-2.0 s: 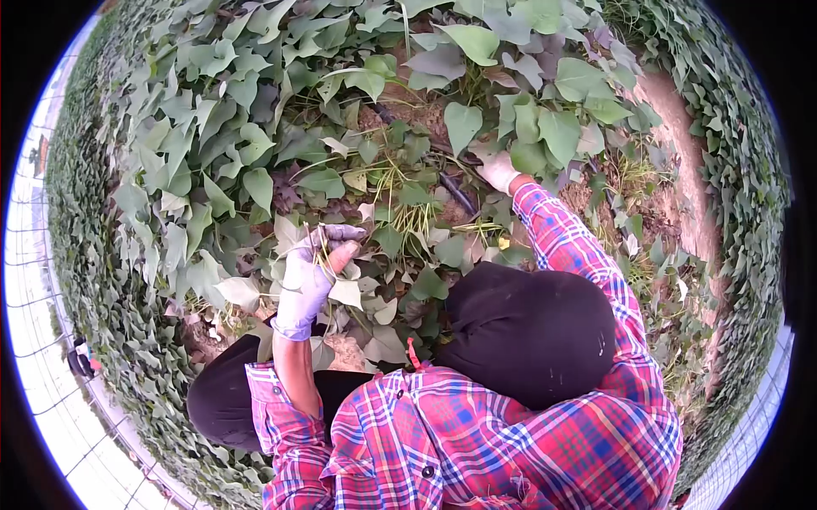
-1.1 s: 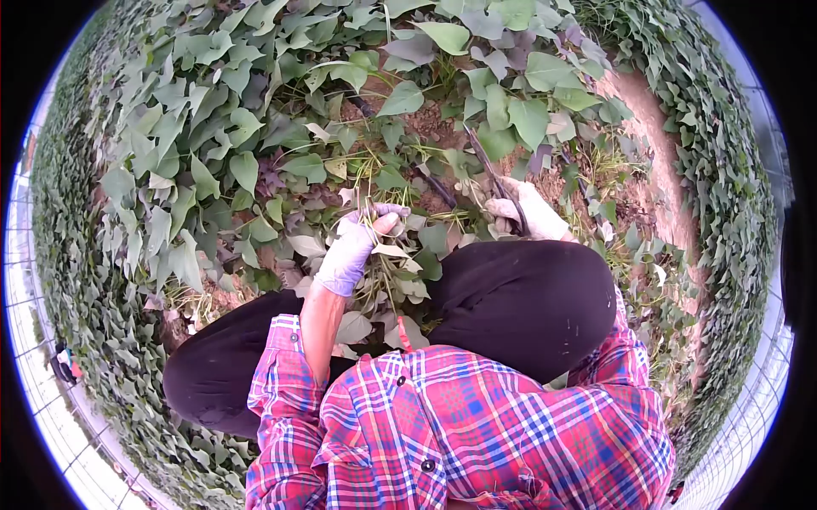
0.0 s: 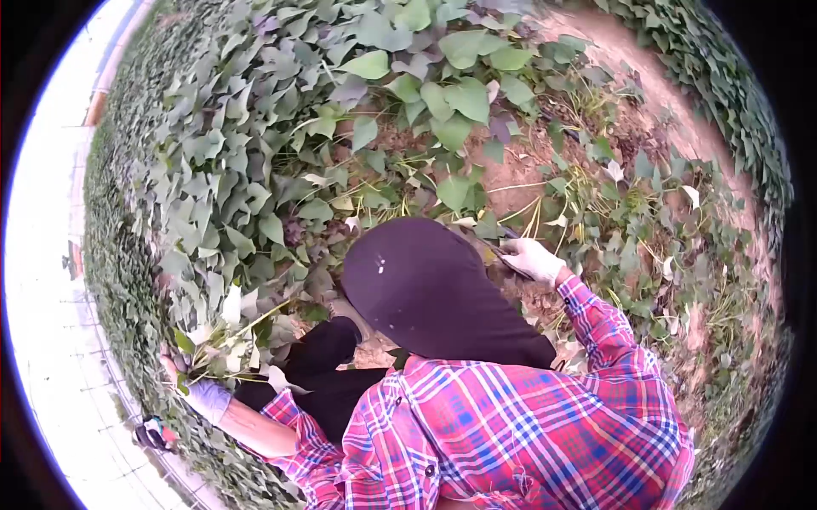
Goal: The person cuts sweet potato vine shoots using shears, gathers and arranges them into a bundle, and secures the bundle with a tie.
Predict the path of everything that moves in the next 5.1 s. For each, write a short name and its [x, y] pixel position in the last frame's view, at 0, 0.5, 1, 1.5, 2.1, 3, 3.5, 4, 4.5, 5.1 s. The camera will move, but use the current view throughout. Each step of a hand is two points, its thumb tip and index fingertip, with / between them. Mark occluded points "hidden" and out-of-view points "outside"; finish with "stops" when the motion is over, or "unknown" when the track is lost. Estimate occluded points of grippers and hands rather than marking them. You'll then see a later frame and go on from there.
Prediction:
black metal shears: [498, 251] [402, 240] [311, 231] [317, 160] [338, 242] [325, 233] [329, 231] [325, 214] [325, 221] [325, 222]
bundle of sweet potato vine shoots: [227, 344] [195, 412] [260, 290] [286, 301] [276, 311] [274, 290] [293, 271] [328, 279] [330, 272] [323, 272]
left hand: [157, 353]/[161, 336] [149, 404]/[146, 391] [260, 250]/[263, 245] [291, 289]/[292, 288] [277, 290]/[275, 295] [269, 272]/[275, 249] [284, 243]/[293, 238] [305, 256]/[312, 255] [316, 234]/[313, 232] [315, 222]/[323, 222]
right hand: [497, 257]/[502, 257] [466, 218]/[463, 200] [320, 228]/[323, 210] [316, 167]/[326, 159] [344, 243]/[358, 235] [311, 232]/[334, 245] [312, 229]/[336, 242] [310, 216]/[330, 226] [308, 224]/[335, 234] [308, 225]/[334, 235]

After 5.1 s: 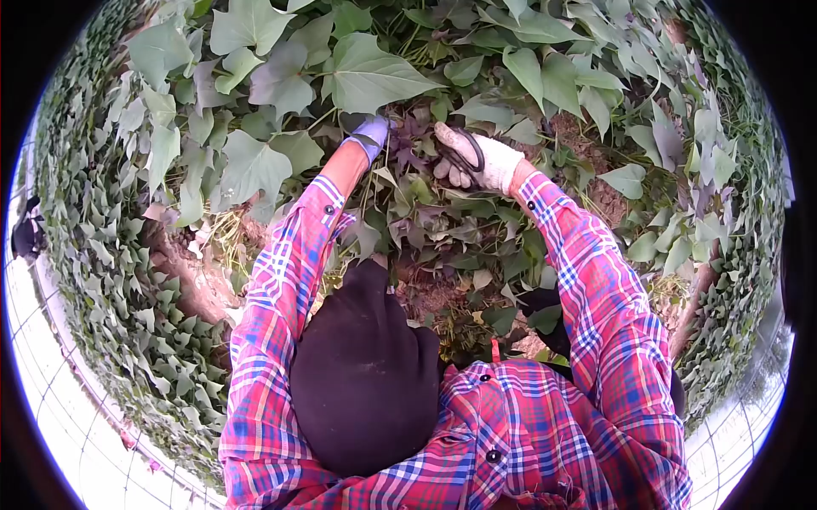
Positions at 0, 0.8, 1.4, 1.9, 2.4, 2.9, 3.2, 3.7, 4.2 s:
black metal shears: [457, 150] [454, 130] [459, 97] [461, 127] [469, 104] [309, 197] [326, 182] [298, 139] [297, 139]
bundle of sweet potato vine shoots: [368, 185] [292, 234] [286, 128] [298, 182] [246, 237] [225, 249] [248, 208] [229, 194] [231, 187]
left hand: [411, 118]/[414, 123] [311, 181]/[326, 180] [327, 78]/[321, 63] [319, 145]/[317, 139] [246, 220]/[243, 218] [227, 217]/[223, 208] [255, 143]/[250, 143] [268, 134]/[251, 140] [266, 127]/[256, 133]
right hand: [439, 136]/[445, 170] [448, 130]/[449, 156] [456, 93]/[452, 116] [449, 105]/[443, 133] [479, 101]/[452, 123] [298, 189]/[319, 187] [304, 180]/[326, 177] [272, 127]/[297, 154] [267, 130]/[294, 155]

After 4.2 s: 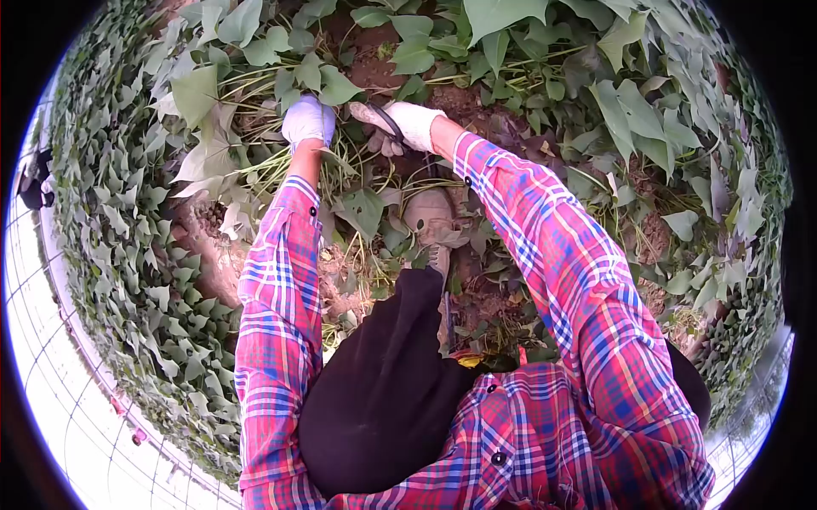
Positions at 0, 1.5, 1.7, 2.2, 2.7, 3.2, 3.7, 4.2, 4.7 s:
black metal shears: [380, 121] [392, 125] [392, 115] [388, 117] [390, 120] [411, 127] [395, 129] [388, 142] [382, 148]
bundle of sweet potato vine shoots: [283, 161] [291, 164] [293, 162] [288, 162] [290, 163] [286, 221] [280, 178] [278, 178] [284, 185]
left hand: [334, 102]/[319, 107] [354, 113]/[329, 115] [356, 111]/[329, 113] [351, 112]/[325, 116] [349, 113]/[327, 116] [324, 206]/[321, 192] [334, 140]/[311, 137] [335, 138]/[309, 136] [345, 144]/[315, 143]
right hand: [353, 105]/[370, 137] [371, 123]/[406, 136] [369, 119]/[399, 129] [362, 116]/[391, 130] [364, 120]/[396, 134] [401, 128]/[411, 140] [382, 135]/[410, 150] [365, 136]/[382, 155] [365, 145]/[387, 167]

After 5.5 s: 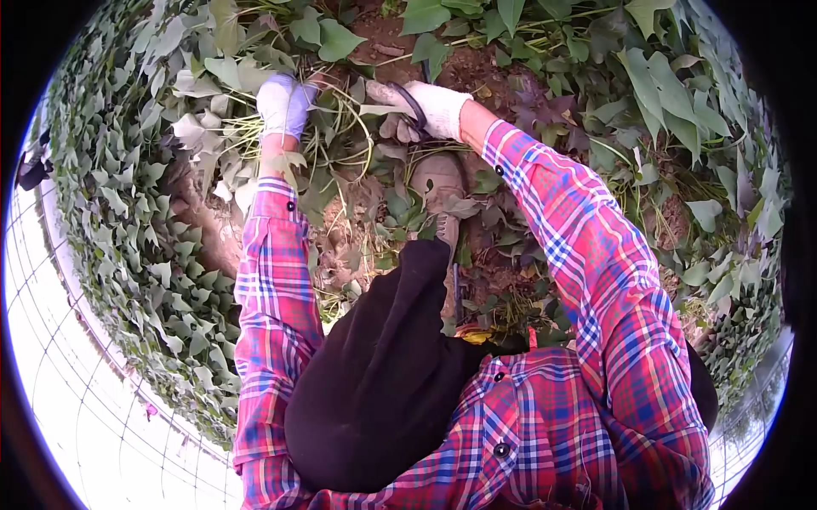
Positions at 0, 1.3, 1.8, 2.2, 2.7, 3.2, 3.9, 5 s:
black metal shears: [393, 105] [390, 79] [393, 92] [383, 69] [375, 68] [369, 74] [377, 67] [380, 75]
bundle of sweet potato vine shoots: [274, 130] [253, 215] [313, 120] [275, 140] [267, 121] [263, 108] [264, 127] [276, 108]
left hand: [323, 79]/[293, 75] [225, 185]/[217, 177] [349, 62]/[331, 35] [292, 96]/[269, 83] [283, 80]/[262, 58] [302, 58]/[277, 62] [303, 79]/[285, 58] [307, 64]/[285, 52]
right hand: [374, 94]/[380, 122] [363, 65]/[371, 93] [369, 89]/[382, 106] [368, 68]/[378, 94] [357, 46]/[361, 81] [361, 43]/[356, 78] [356, 44]/[357, 80] [371, 72]/[387, 79]

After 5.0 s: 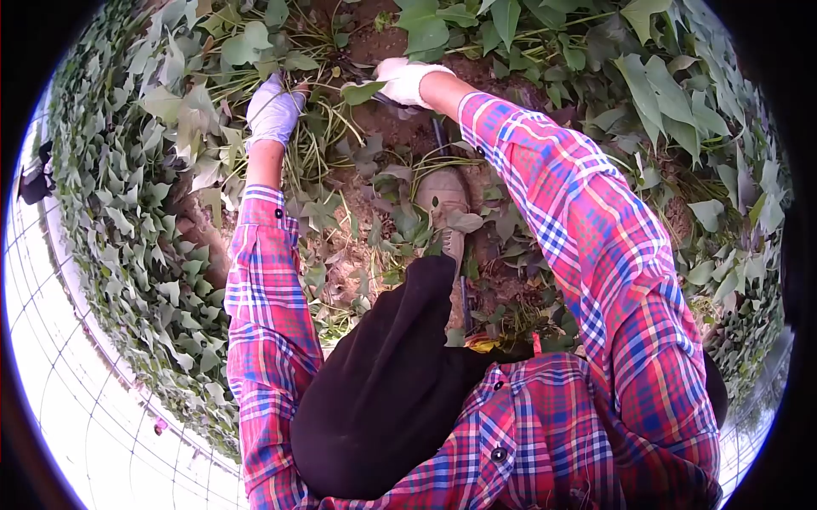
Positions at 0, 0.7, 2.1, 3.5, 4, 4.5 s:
black metal shears: [380, 92] [372, 76] [382, 92] [365, 90] [374, 94] [450, 179]
bundle of sweet potato vine shoots: [278, 127] [274, 143] [287, 165] [275, 148] [275, 147] [285, 237]
left hand: [307, 82]/[284, 70] [308, 99]/[286, 81] [319, 132]/[301, 119] [303, 107]/[282, 80] [303, 111]/[287, 97] [278, 217]/[265, 204]
right hand: [371, 89]/[388, 95] [355, 61]/[372, 88] [371, 71]/[373, 112] [356, 58]/[356, 100] [353, 85]/[356, 106] [432, 181]/[434, 189]

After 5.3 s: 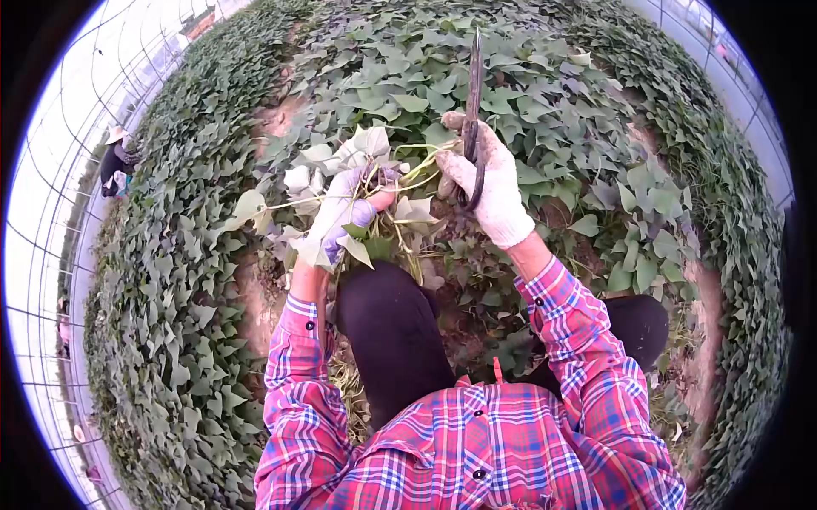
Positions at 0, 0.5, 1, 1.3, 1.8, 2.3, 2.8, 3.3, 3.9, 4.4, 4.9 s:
black metal shears: [472, 125] [483, 115] [433, 244] [433, 261] [429, 257] [437, 210] [376, 196] [423, 228] hidden hidden hidden
bundle of sweet potato vine shoots: [361, 198] [358, 215] [270, 239] [274, 251] [275, 255] [302, 242] [342, 226] [376, 229] [367, 226] [373, 208] [403, 218]
left hand: [393, 189]/[391, 173] [356, 170]/[363, 160] [275, 224]/[271, 219] [283, 270]/[279, 266] [284, 284]/[282, 280] [290, 231]/[290, 225] [347, 197]/[347, 183] [362, 199]/[362, 189] [322, 195]/[321, 187] [353, 185]/[354, 179] [457, 153]/[458, 144]
right hand: [446, 154]/[449, 123] [466, 148]/[465, 111] [447, 260]/[446, 245] [452, 273]/[442, 265] [451, 272]/[438, 260] [447, 230]/[446, 208] [380, 221]/[378, 181] [419, 218]/[417, 196] [592, 257]/[596, 253] [589, 260]/[589, 261] [501, 233]/[496, 118]

